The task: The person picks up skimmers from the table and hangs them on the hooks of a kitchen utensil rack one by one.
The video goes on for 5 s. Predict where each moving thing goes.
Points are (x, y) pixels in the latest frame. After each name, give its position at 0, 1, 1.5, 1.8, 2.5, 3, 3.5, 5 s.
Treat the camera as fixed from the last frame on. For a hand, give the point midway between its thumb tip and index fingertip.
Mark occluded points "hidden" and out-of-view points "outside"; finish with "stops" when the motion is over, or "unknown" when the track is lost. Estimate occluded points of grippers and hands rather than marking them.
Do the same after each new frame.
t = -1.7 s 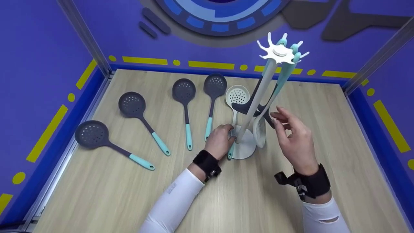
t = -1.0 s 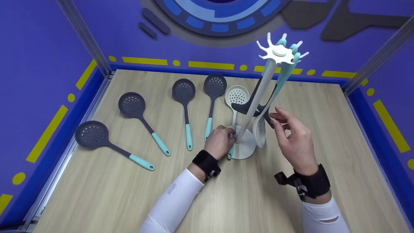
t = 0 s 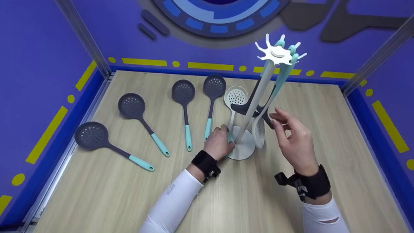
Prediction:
white skimmer with teal handle: (233, 117) (218, 95) (206, 74) (206, 71) (244, 88) (279, 108) (289, 118) (290, 116)
left hand: (232, 139) (219, 121) (213, 111) (215, 109) (233, 118) (245, 129) (250, 134) (242, 122)
right hand: (276, 118) (276, 118) (277, 118) (280, 118) (287, 119) (285, 128) (286, 124) (294, 118)

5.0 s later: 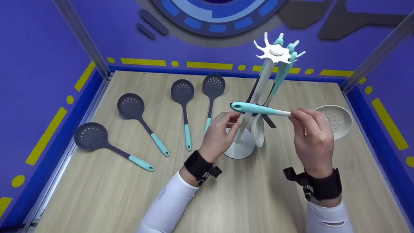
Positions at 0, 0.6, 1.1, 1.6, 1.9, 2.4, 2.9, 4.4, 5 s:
white skimmer with teal handle: (290, 115) (287, 115) (288, 114) (289, 114) (295, 114) (309, 105) (302, 104) (288, 102) (285, 102)
left hand: (241, 121) (246, 129) (246, 130) stops
right hand: (293, 116) (290, 117) (290, 117) (292, 117) (297, 116) (305, 113) (301, 113) (285, 115) (280, 116)

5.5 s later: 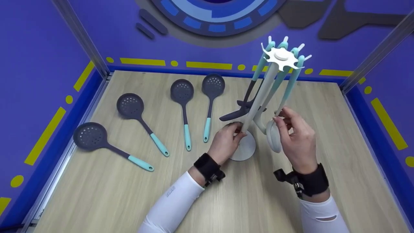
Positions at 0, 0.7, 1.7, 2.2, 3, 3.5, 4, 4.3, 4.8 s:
dark gray skimmer with teal handle: (211, 107) (211, 107) (211, 107) (211, 107) (211, 107) (210, 106) (210, 106) (206, 103) (197, 99)
left hand: (247, 133) (248, 133) (248, 133) (238, 133) (214, 123) (212, 128) (208, 129) (202, 115) (189, 98)

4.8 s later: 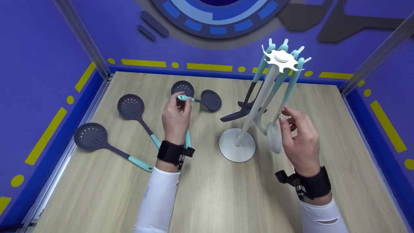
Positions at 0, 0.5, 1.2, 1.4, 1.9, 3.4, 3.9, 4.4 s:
dark gray skimmer with teal handle: (197, 100) (194, 105) (202, 124) (212, 129) (232, 142) (247, 141) (263, 132) (270, 127)
left hand: (189, 99) (187, 97) (205, 104) (214, 110) (236, 125) (236, 121) (245, 128) (247, 134)
right hand: (285, 116) (287, 116) (273, 127) (266, 130) (248, 143) (247, 149) (259, 140) (264, 136)

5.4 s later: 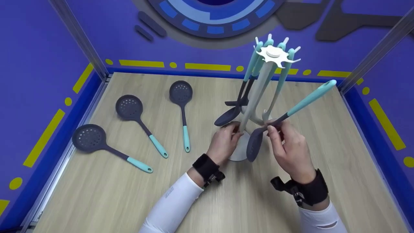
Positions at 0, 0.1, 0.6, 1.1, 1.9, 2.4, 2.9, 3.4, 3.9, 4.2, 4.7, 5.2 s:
dark gray skimmer with teal handle: (282, 118) (283, 117) (283, 111) (282, 107) (279, 105) (278, 105) (278, 105) (280, 105) (284, 105) (288, 105) (291, 105) (300, 104)
right hand: (270, 128) (272, 127) (273, 124) (274, 119) (273, 119) (271, 119) (271, 118) (274, 121) (279, 119) (285, 118) (289, 118) (299, 118)

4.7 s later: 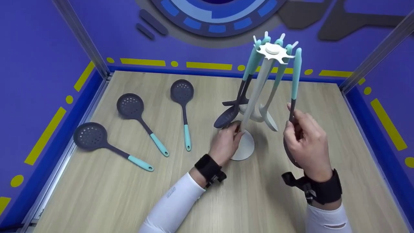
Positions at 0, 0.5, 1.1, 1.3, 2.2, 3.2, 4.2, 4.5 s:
dark gray skimmer with teal handle: (293, 105) (302, 104) (303, 102) (297, 104) (273, 105) stops
left hand: (245, 130) (245, 130) (245, 130) (245, 131) (245, 130) (245, 131) (244, 131) (240, 139)
right hand: (291, 118) (301, 118) (307, 112) (297, 116) (268, 121) (269, 117) (277, 116) (279, 115)

